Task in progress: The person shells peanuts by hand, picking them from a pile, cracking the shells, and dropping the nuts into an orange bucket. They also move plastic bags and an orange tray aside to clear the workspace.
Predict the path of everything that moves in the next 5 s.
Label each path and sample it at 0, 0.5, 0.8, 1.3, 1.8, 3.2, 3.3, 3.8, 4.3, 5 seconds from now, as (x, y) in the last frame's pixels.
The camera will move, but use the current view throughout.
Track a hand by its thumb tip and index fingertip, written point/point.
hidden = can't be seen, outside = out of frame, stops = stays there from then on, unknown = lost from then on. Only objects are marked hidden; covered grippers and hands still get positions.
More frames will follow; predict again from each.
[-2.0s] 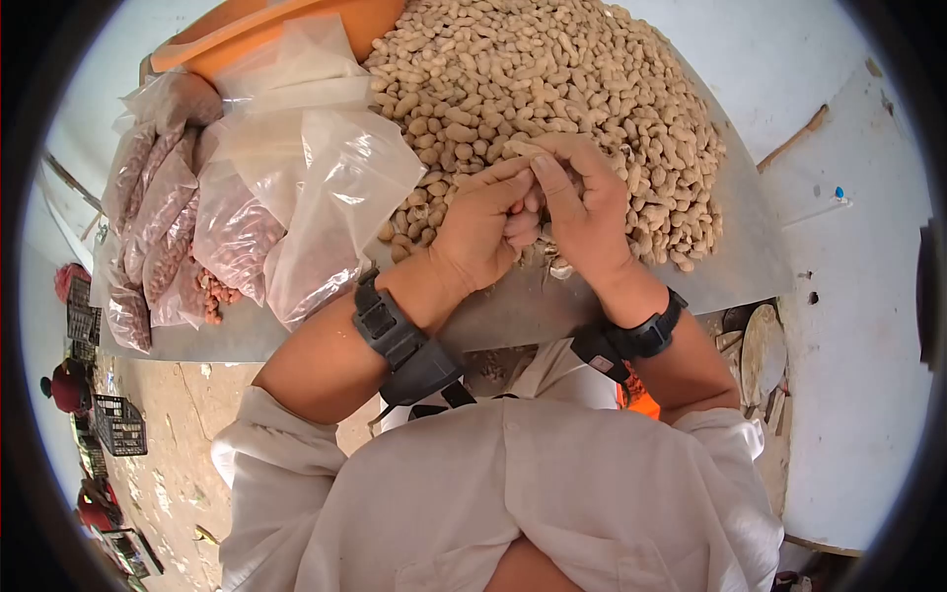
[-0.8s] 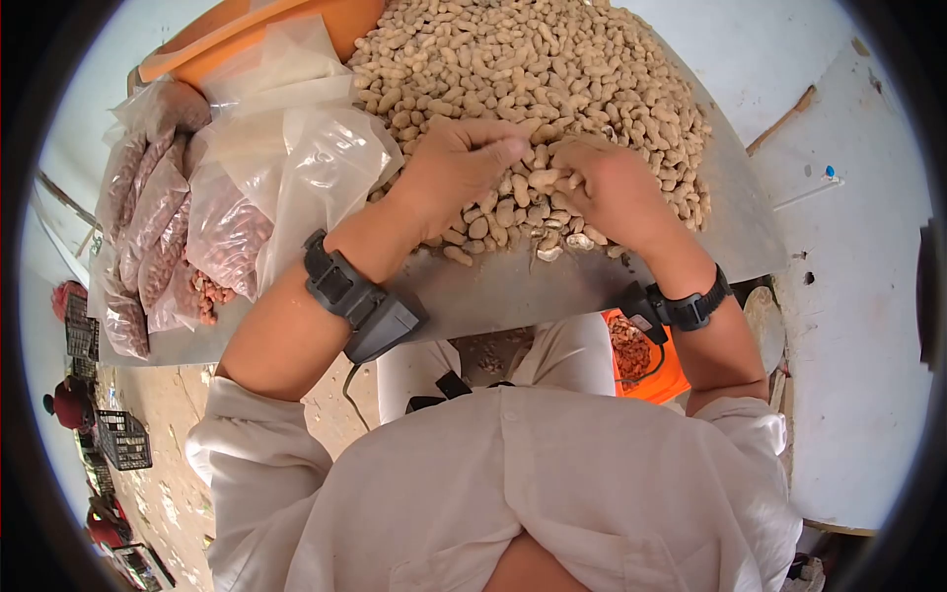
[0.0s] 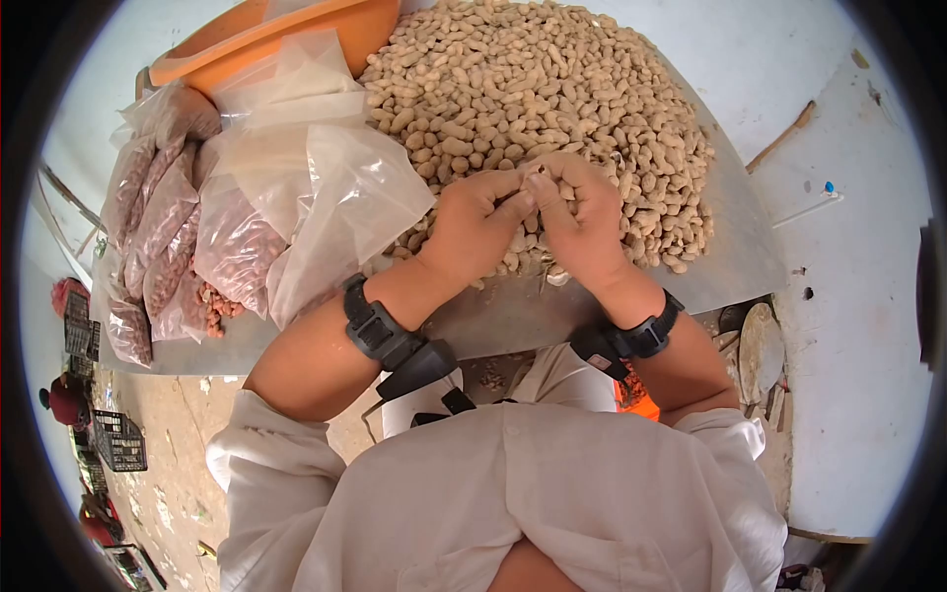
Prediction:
tan peanut pod: (533, 173) (523, 160) (505, 156) (533, 168) (745, 292) hidden hidden hidden hidden hidden
tan peanut pod: hidden hidden hidden hidden hidden (658, 241) (623, 229) (548, 206) (543, 207) (555, 186)
left hand: (531, 199)/(533, 194) (517, 168)/(529, 188) (501, 165)/(514, 184) (521, 172)/(538, 184) (505, 157)/(524, 174) (537, 202)/(551, 196) (547, 212)/(559, 197) (545, 213)/(550, 198) (538, 207)/(539, 198) (530, 191)/(546, 184)
right hand: (537, 177)/(533, 172) (546, 170)/(538, 155) (524, 189)/(515, 164) (536, 180)/(523, 162) (742, 303)/(740, 283) (668, 236)/(657, 232) (641, 222)/(627, 215) (561, 224)/(550, 209) (549, 216)/(540, 218) (572, 189)/(559, 180)

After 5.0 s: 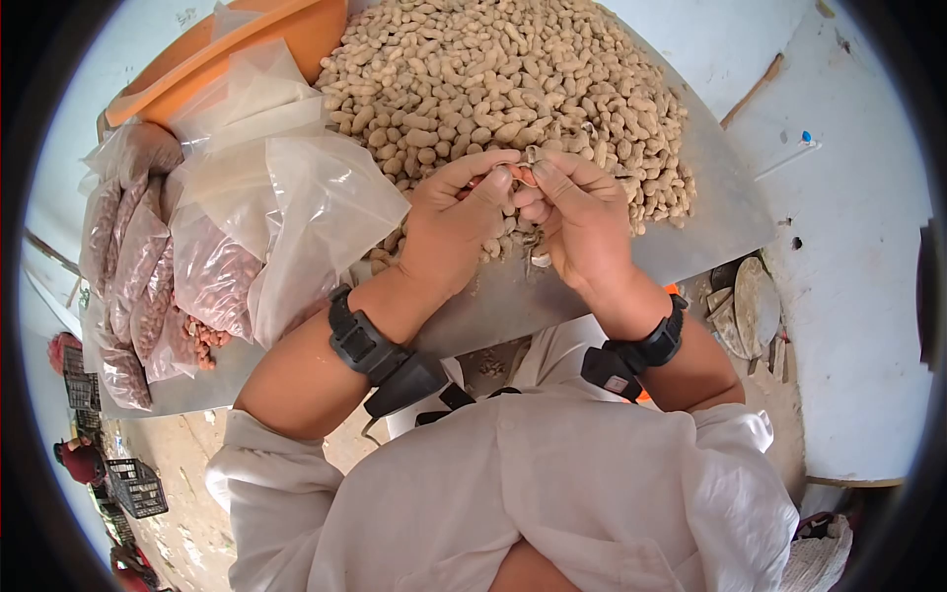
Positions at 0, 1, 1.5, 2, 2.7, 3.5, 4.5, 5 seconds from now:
tan peanut pod: (527, 164) (710, 262) hidden hidden hidden hidden hidden hidden
left hand: (501, 173)/(517, 164) (481, 161)/(504, 169) (474, 157)/(499, 163) (472, 154)/(499, 160) (478, 159)/(502, 163) (475, 158)/(498, 164) (481, 160)/(498, 166) (489, 169)/(510, 162)
right hand: (545, 166)/(529, 158) (719, 267)/(715, 260) (611, 317)/(609, 283) (552, 285)/(557, 243) (536, 283)/(549, 247) (567, 262)/(571, 252) (697, 257)/(693, 236) (626, 216)/(611, 197)

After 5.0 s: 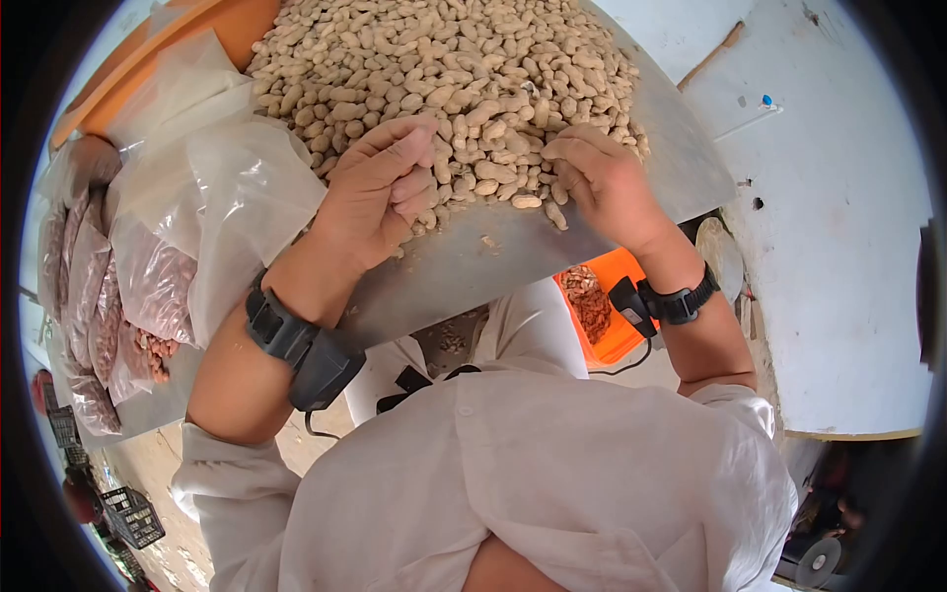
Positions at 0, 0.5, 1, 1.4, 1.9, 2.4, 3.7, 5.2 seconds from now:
tan peanut pod: hidden (562, 176) (485, 155) (479, 137) (473, 145) (460, 129) (441, 157) (416, 136)
left hand: (413, 133)/(436, 123) (415, 135)/(432, 123) (452, 164)/(465, 145) (447, 157)/(453, 142) (449, 157)/(456, 142) (438, 143)/(445, 132) (446, 176)/(450, 172) (401, 131)/(423, 148)
right hand: (572, 174)/(553, 155) (576, 179)/(563, 162) (484, 166)/(476, 141) (479, 156)/(468, 128) (477, 153)/(465, 137) (460, 138)/(459, 113) (439, 180)/(427, 148) (442, 135)/(422, 124)

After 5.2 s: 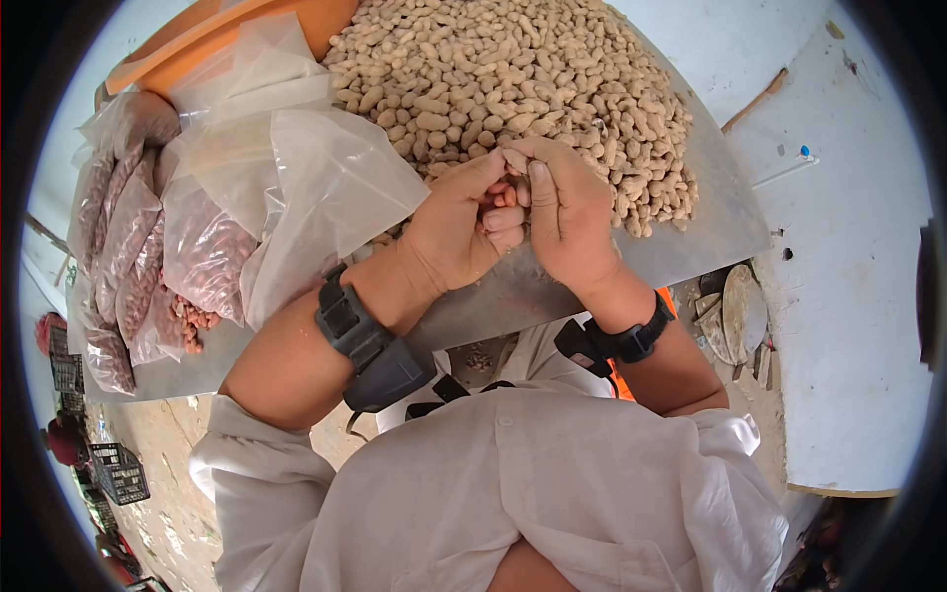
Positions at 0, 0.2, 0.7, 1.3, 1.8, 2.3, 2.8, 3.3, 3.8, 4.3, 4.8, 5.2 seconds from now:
tan peanut pod: (513, 160) (516, 155) (510, 160) (508, 162) (515, 146) (513, 156) (508, 149) (522, 149) (509, 158) (499, 145) (541, 142) (770, 263)
left hand: (497, 152)/(517, 172) (497, 151)/(508, 175) (497, 150)/(516, 159) (500, 158)/(507, 164) (519, 165)/(527, 167) (520, 177)/(523, 176) (511, 167)/(510, 171) (510, 167)/(527, 159) (505, 163)/(521, 144) (493, 161)/(504, 172) (501, 159)/(519, 162) (499, 154)/(526, 161)
right hand: (539, 163)/(521, 149) (538, 159)/(524, 142) (533, 169)/(520, 143) (530, 168)/(515, 148) (539, 157)/(519, 140) (533, 176)/(521, 149) (528, 161)/(507, 152) (548, 163)/(530, 156) (538, 159)/(515, 160) (524, 169)/(523, 150) (568, 170)/(559, 152) (773, 277)/(776, 265)

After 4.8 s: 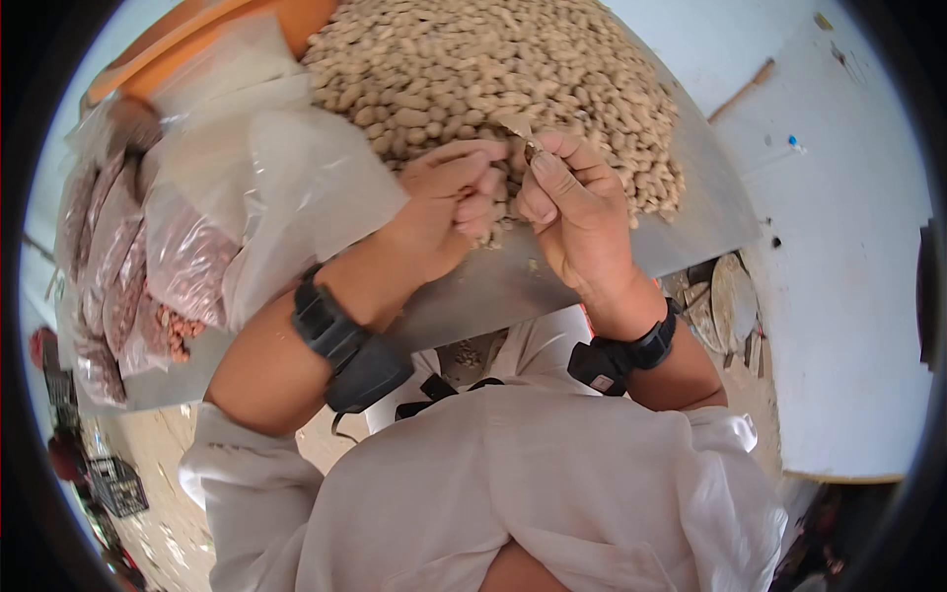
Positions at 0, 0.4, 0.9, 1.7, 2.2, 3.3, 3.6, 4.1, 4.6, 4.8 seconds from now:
handful of red peanut kernels: hidden hidden hidden hidden hidden (490, 207) (485, 201) (470, 190) (483, 193) (475, 195)
tan peanut pod: (521, 135) (760, 252) hidden hidden hidden hidden hidden hidden hidden hidden
tan peanut pod: hidden hidden hidden hidden (628, 168) (528, 180) (522, 176) (522, 171) (507, 159) (481, 146)
left hand: (480, 154)/(499, 156) (478, 148)/(506, 155) (473, 142)/(498, 148) (475, 138)/(498, 147) (476, 143)/(501, 145) (524, 210)/(523, 195) (515, 200)/(518, 192) (514, 183)/(521, 190) (487, 154)/(505, 173) (478, 160)/(486, 170)
right hand: (549, 162)/(540, 144) (763, 266)/(766, 254) (737, 285)/(740, 279) (645, 172)/(639, 157) (636, 178)/(635, 165) (533, 187)/(528, 181) (529, 179)/(521, 175) (542, 175)/(523, 167) (534, 176)/(523, 149) (505, 189)/(489, 170)

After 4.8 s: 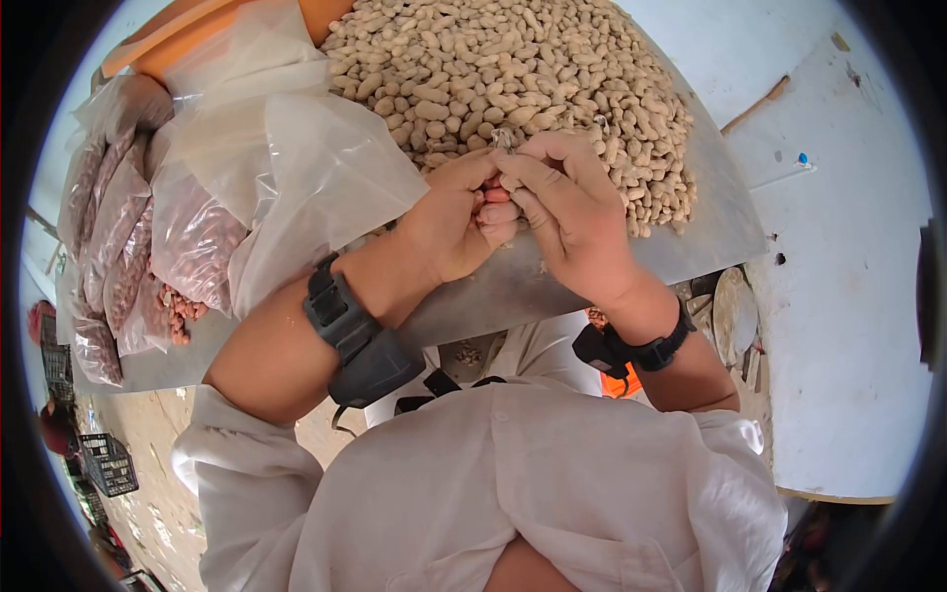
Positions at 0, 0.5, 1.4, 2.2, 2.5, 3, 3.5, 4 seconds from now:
tan peanut pod: (505, 144) (527, 179) (738, 278) hidden hidden hidden hidden hidden
tan peanut pod: hidden hidden hidden (585, 171) (585, 168) (554, 188) (544, 187) (542, 164)
left hand: (499, 158)/(507, 169) (516, 166)/(525, 183) (526, 172)/(548, 172) (525, 175)/(543, 169) (529, 178)/(545, 171) (549, 207)/(552, 176) (534, 205)/(527, 194) (531, 170)/(537, 187)
right hand: (527, 189)/(512, 169) (539, 177)/(520, 163) (738, 288)/(729, 280) (598, 189)/(593, 166) (597, 182)/(596, 163) (572, 200)/(568, 176) (553, 187)/(540, 176) (571, 171)/(546, 161)

